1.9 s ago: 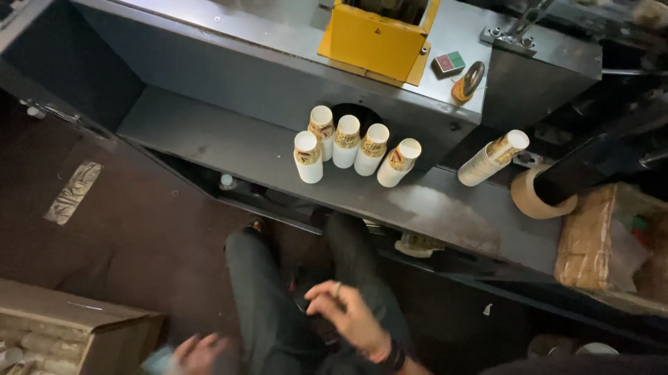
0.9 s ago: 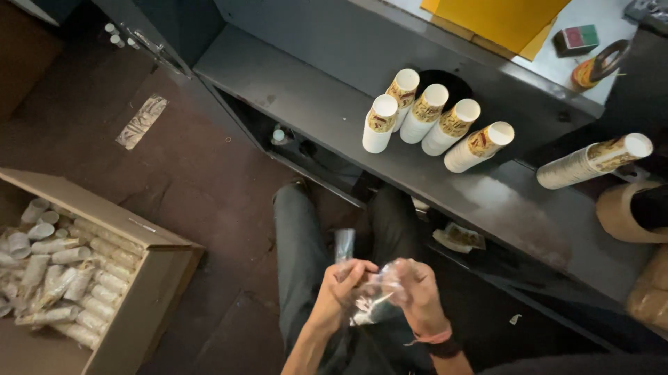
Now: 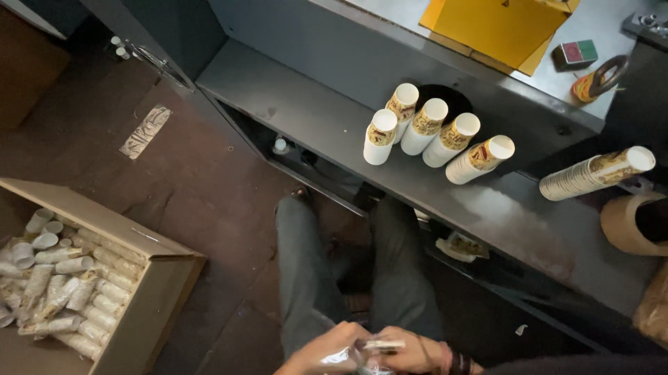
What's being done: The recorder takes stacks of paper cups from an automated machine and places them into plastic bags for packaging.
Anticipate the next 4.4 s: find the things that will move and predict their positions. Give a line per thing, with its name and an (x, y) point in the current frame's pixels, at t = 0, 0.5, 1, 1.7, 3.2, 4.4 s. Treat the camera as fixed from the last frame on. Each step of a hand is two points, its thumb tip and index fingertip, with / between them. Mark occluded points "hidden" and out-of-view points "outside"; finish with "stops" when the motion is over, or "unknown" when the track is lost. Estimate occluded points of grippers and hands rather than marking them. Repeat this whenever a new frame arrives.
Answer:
short stack of printed paper cups: (380, 136) (380, 136) (341, 274) (346, 299) hidden hidden
clear plastic bag: (360, 356) (323, 95) (342, 271) (346, 299) hidden hidden
clear plastic bag: (337, 176) (334, 68) (326, 216) hidden (362, 275) (392, 310)
left hand: (368, 345)/(371, 340) (363, 104)/(365, 105) (353, 237)/(355, 238) (332, 286)/(335, 283) (341, 266)/(352, 254) unknown
right hand: (371, 360)/(371, 360) (406, 126)/(400, 127) (369, 245)/(364, 251) (347, 282)/(343, 268) (394, 253)/(382, 252) (414, 317)/(402, 309)

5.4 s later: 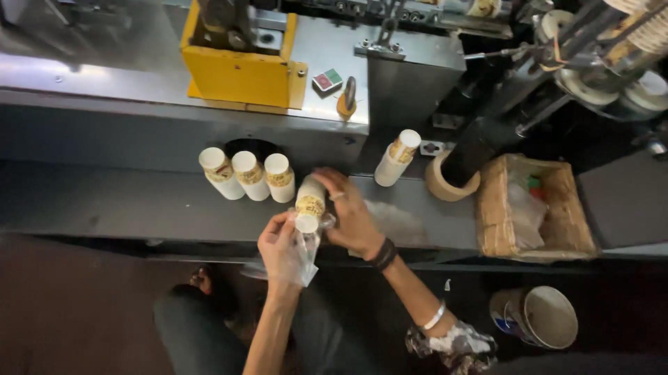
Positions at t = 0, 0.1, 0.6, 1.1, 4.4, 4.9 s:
clear plastic bag: (295, 255) (284, 252) (282, 166) (259, 182) hidden hidden
left hand: (291, 219)/(295, 218) (291, 216)/(294, 213) (305, 198)/(303, 194) (306, 203)/(307, 190) unknown
right hand: (319, 219)/(316, 181) (312, 222)/(309, 184) (349, 188)/(329, 179) (353, 176)/(334, 185) unknown

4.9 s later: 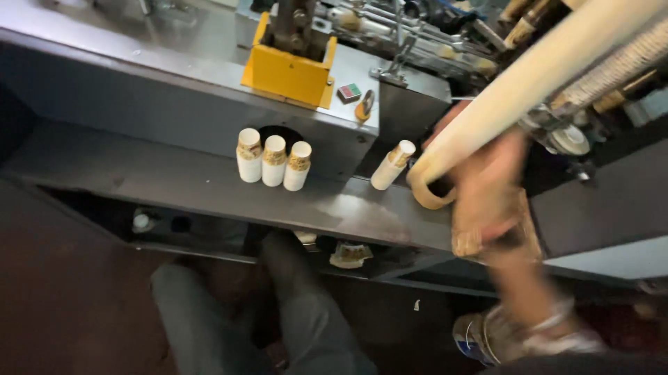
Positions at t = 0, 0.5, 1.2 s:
long stack of paper cups: (532, 83) (283, 296) outside
right hand: (447, 151)/(462, 120) (252, 371)/(256, 333) outside

